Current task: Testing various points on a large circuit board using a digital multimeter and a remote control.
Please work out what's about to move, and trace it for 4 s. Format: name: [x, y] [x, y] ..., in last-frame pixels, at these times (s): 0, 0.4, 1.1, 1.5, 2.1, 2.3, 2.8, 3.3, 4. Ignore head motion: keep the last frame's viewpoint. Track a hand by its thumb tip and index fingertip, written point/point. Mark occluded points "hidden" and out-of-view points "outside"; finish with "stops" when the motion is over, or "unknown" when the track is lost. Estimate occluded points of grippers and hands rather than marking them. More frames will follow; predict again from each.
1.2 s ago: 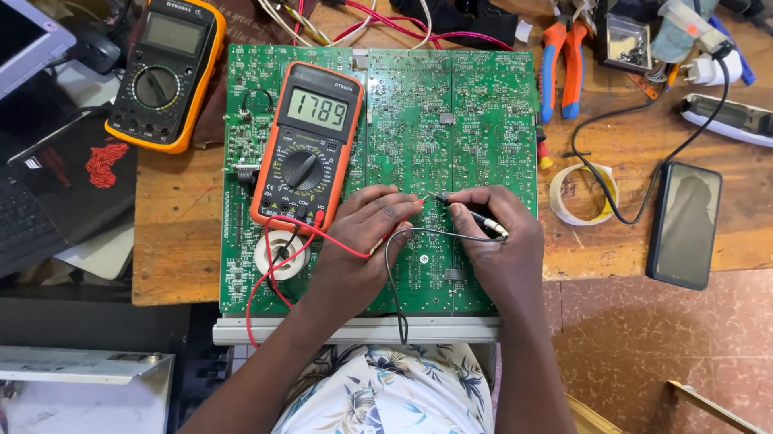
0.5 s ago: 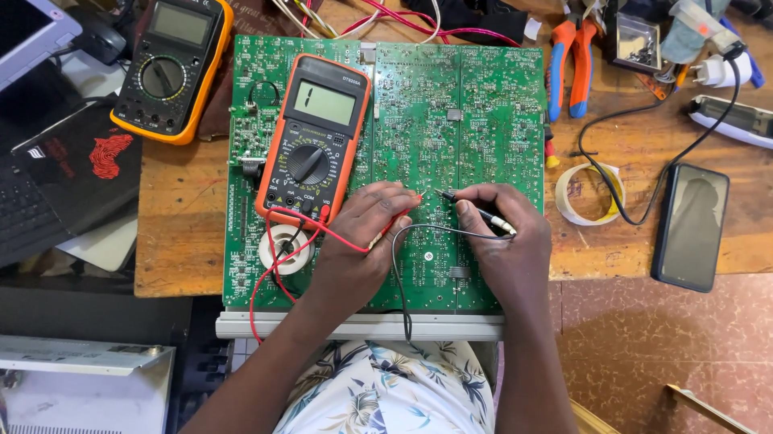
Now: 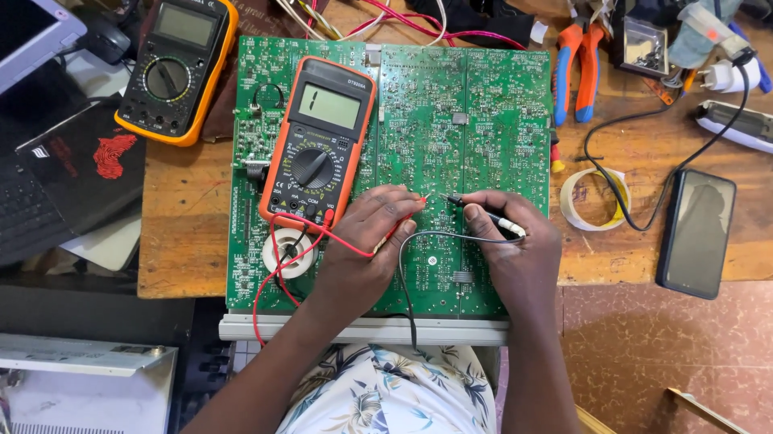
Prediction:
black multimeter probe: [489, 216] [482, 217] [480, 218] stops
left hand: [411, 220]/[425, 206] [412, 220]/[426, 208] [412, 221]/[425, 209] [412, 221]/[425, 209] [406, 219]/[414, 218] [405, 218]/[413, 218] [406, 219]/[414, 220] stops
right hand: [469, 201]/[469, 197] [462, 204]/[463, 200] [460, 206]/[461, 201] [460, 206]/[458, 202] [455, 212]/[455, 203] stops

